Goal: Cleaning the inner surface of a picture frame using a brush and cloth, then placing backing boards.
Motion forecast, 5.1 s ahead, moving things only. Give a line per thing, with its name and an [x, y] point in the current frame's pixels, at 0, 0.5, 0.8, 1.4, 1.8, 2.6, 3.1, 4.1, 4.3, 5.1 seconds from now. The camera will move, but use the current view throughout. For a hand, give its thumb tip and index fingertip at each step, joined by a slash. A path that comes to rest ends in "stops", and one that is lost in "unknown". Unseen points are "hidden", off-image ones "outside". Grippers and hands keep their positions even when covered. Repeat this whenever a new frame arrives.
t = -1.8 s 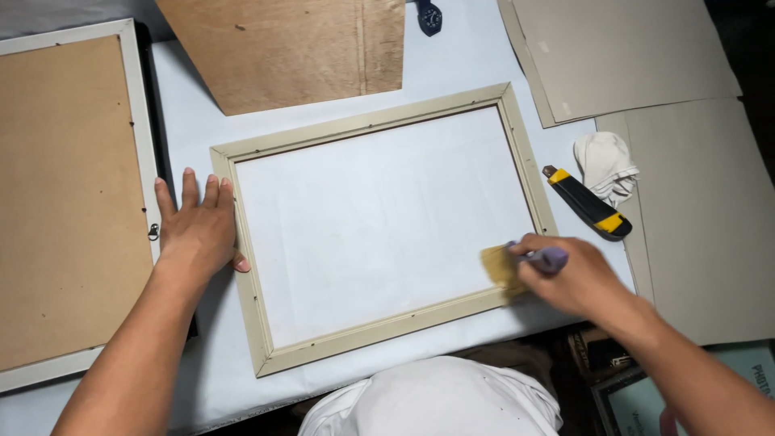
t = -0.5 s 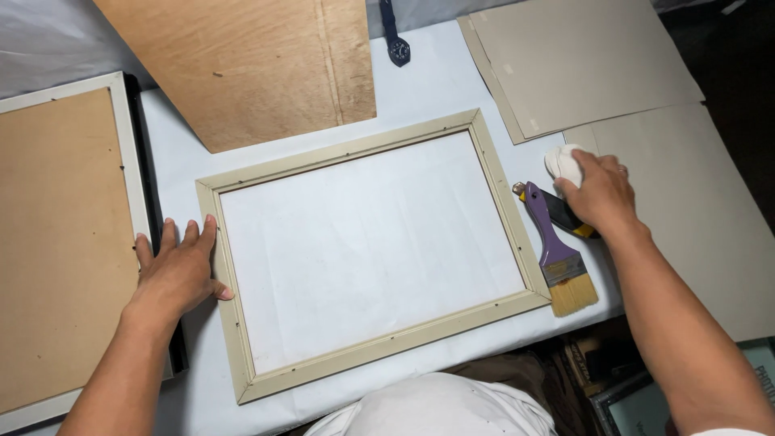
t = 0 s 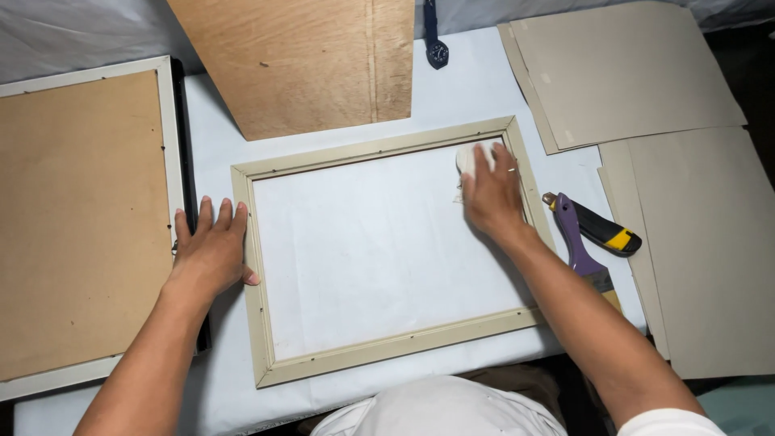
white cloth: [475, 163] [293, 208] [334, 230] [376, 214] [295, 235] [492, 278] [311, 303] [295, 283] [412, 232] [308, 266]
beige picture frame: [390, 248] [405, 245] [407, 245] [409, 244] [411, 232] [399, 245] [400, 249] [397, 250] [398, 250] [408, 254]
left hand: [255, 283]/[242, 210] [262, 286]/[247, 210] [263, 285]/[251, 210] [273, 283]/[255, 211] [281, 276]/[264, 206] [271, 286]/[260, 220] [266, 290]/[256, 222] [265, 293]/[249, 225] [266, 293]/[251, 226] [264, 293]/[244, 221]
right hand: [472, 176]/[482, 149] [300, 236]/[294, 202] [346, 253]/[330, 224] [369, 244]/[371, 206] [293, 259]/[277, 230] [521, 299]/[491, 297] [336, 311]/[317, 307] [312, 284]/[302, 286] [433, 242]/[418, 239] [329, 268]/[318, 264]

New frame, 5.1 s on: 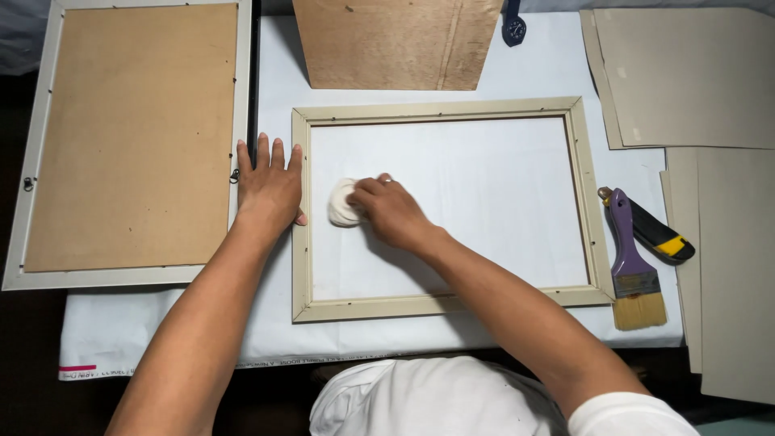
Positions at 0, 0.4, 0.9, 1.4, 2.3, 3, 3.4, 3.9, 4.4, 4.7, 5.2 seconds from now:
white cloth: [348, 202] [540, 202] [359, 260] [535, 215] [438, 130] [534, 251] [523, 135] [453, 254] [463, 160] [424, 259] [416, 192]
beige picture frame: [446, 207] [442, 196] [446, 199] [442, 198] [432, 199] [425, 189] [433, 194] [435, 196] [437, 198] stops
left hand: [301, 222]/[292, 149] [321, 240]/[292, 211] [309, 242]/[296, 215] [309, 241]/[296, 215] [307, 244]/[293, 217] [304, 236]/[292, 212] [307, 237]/[297, 211] [309, 239]/[297, 213] stops
right hand: [367, 208]/[356, 202] [559, 217]/[546, 204] [380, 269]/[366, 261] [547, 233]/[533, 218] [461, 135]/[445, 130] [552, 260]/[536, 247] [541, 150]/[530, 138] [470, 260]/[454, 247] [477, 174]/[463, 157] [442, 260]/[426, 248] [431, 202]/[418, 189]

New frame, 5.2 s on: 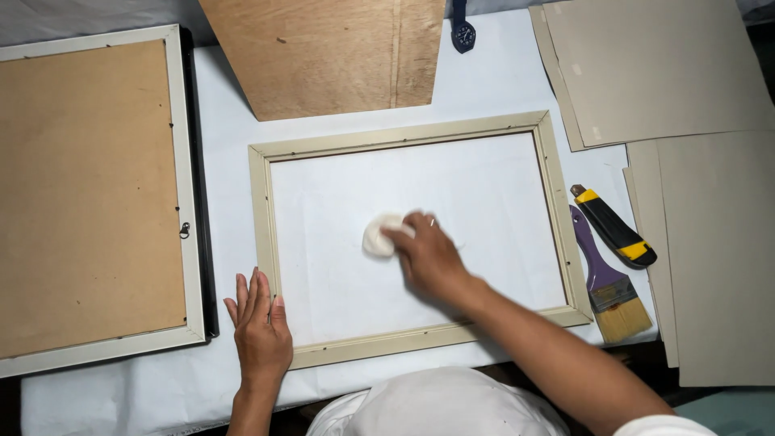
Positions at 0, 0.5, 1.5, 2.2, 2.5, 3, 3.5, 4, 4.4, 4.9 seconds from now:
white cloth: [385, 235] [489, 172] [469, 151] [514, 152] [371, 171] [477, 181] [286, 259] [521, 228] [377, 169] [478, 197]
right hand: [402, 245]/[388, 231] [489, 189]/[492, 167] [457, 168]/[470, 144] [506, 168]/[517, 147] [373, 194]/[378, 163] [473, 200]/[481, 174] [302, 280]/[289, 245] [525, 248]/[525, 220] [389, 197]/[381, 166] [478, 220]/[472, 195]

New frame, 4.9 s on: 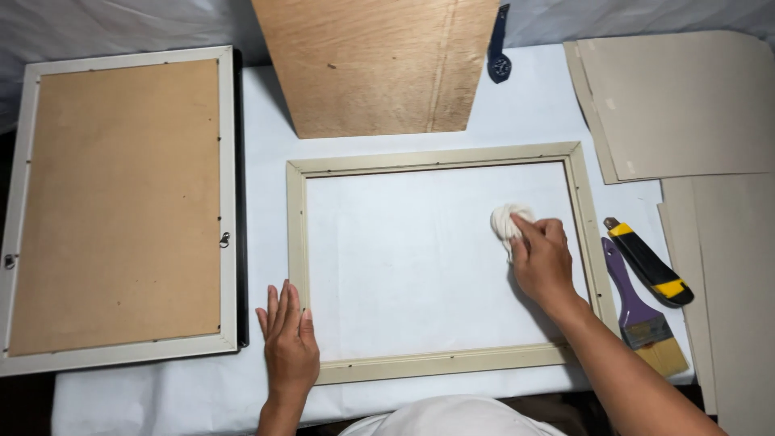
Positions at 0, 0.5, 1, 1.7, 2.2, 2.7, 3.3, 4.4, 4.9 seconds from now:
white cloth: [511, 224] [325, 196] [361, 299] [387, 270] [364, 242] [387, 190] [542, 216] [550, 258] [502, 318]
left hand: [308, 316]/[293, 286] [307, 315]/[295, 287] [337, 312]/[308, 279] [373, 273]/[368, 245] [381, 255]/[376, 230] [396, 207]/[389, 187] [533, 232]/[546, 221] [544, 266]/[552, 259] [502, 322]/[505, 333]
right hand: [511, 246]/[504, 222] [328, 213]/[317, 196] [365, 290]/[355, 279] [612, 298]/[624, 267] [619, 327]/[630, 297] [565, 211]/[570, 189] [559, 209]/[567, 186] [559, 212]/[569, 190] [561, 215]/[571, 191]

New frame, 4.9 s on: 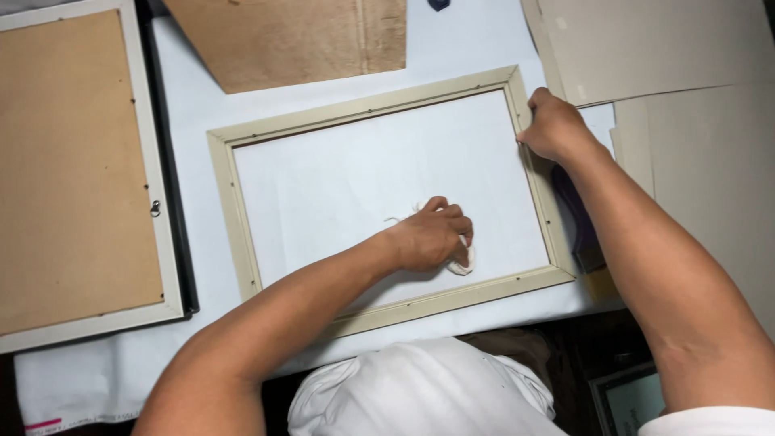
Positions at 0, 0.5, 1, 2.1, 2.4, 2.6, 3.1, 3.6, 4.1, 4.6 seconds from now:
white cloth: [458, 252] [287, 259] [502, 228] [375, 263] [488, 136] [464, 136] [439, 172] [447, 157] [438, 175] [389, 180]
left hand: [457, 256]/[461, 266] [269, 271]/[290, 251] [528, 244]/[532, 250] [339, 244]/[355, 241] [287, 315]/[227, 278] [308, 331]/[235, 288] [310, 330]/[236, 288] [310, 329]/[233, 288] [312, 329]/[237, 287] [312, 330]/[241, 287]
right hand: [520, 139]/[532, 112] [523, 139]/[538, 138] [522, 134]/[540, 131] [372, 251]/[361, 203] [491, 140]/[496, 106] [443, 168]/[461, 125] [452, 168]/[439, 153] [411, 182]/[428, 136] [439, 159]/[436, 155] [403, 189]/[399, 176]

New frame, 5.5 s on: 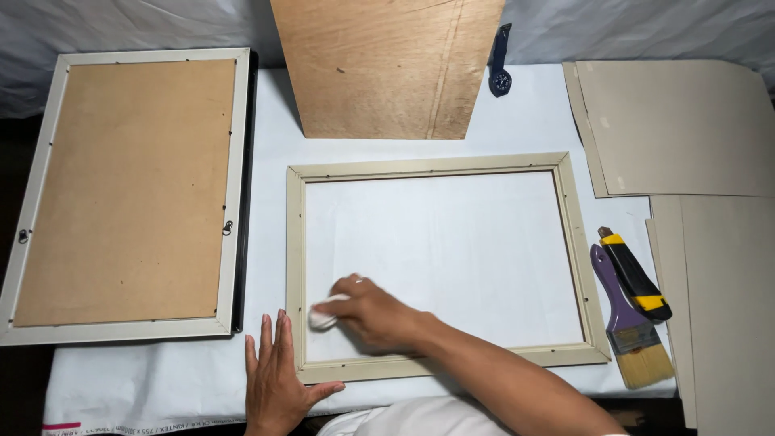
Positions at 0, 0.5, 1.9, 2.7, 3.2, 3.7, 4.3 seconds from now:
white cloth: [326, 314] [410, 183] [519, 182] [491, 331] [343, 328] [476, 306] [502, 260]
right hand: [344, 304]/[329, 293] [412, 196]/[414, 182] [521, 190]/[515, 174] [501, 336]/[488, 351] [364, 327]/[341, 326] [492, 316]/[478, 303] [503, 259]/[492, 254]

